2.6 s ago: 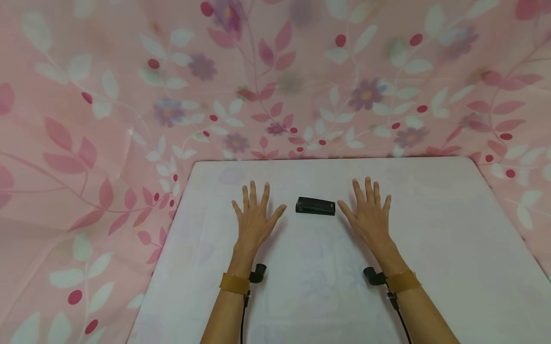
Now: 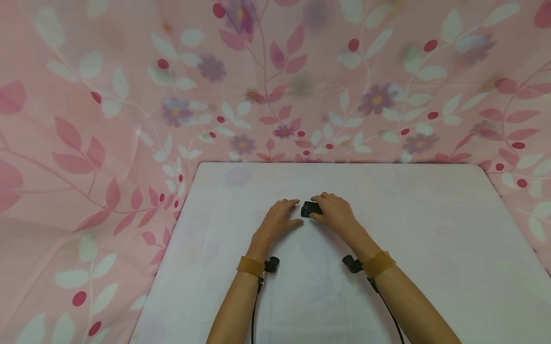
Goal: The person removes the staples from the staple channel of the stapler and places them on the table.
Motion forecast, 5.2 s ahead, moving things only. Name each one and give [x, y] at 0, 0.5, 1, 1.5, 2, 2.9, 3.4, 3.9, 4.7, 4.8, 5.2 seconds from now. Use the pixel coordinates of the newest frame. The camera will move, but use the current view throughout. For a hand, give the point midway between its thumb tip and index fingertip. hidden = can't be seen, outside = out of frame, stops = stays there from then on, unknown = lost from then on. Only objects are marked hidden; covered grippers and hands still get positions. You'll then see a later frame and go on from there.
black stapler: [315, 209] [313, 209] [313, 211] [311, 210] [311, 210] [315, 210] [323, 210] [326, 209] [334, 209] [335, 209] [338, 210]
right hand: [310, 209] [310, 208] [310, 210] [308, 211] [308, 211] [309, 206] [319, 203] [332, 201] [361, 201] [363, 202] [374, 206]

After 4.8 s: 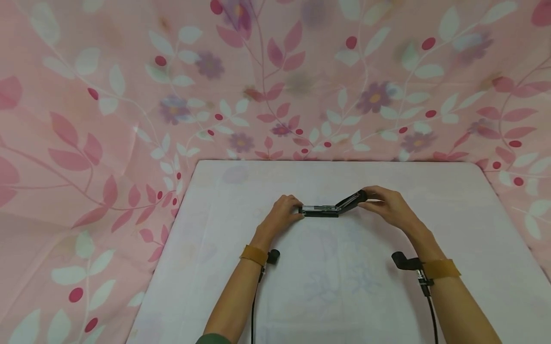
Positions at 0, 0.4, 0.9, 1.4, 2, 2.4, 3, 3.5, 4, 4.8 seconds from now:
right hand: [360, 200] [371, 204] [372, 208] [370, 207] [367, 205] [360, 202] [344, 201] [325, 209] [313, 209] [310, 210]

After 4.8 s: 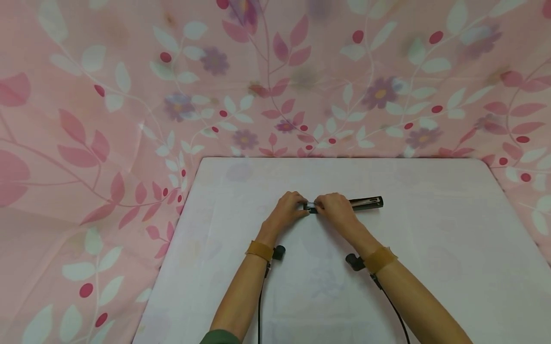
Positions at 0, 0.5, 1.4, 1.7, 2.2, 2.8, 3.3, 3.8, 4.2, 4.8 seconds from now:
silver strip of staples: [312, 204] [312, 204] [312, 204] [312, 204] [312, 204] [313, 204] [317, 203] [338, 206] [355, 210] [373, 218]
right hand: [315, 207] [313, 207] [314, 204] [313, 204] [313, 206] [315, 206] [320, 205] [341, 209] [360, 214] [380, 221]

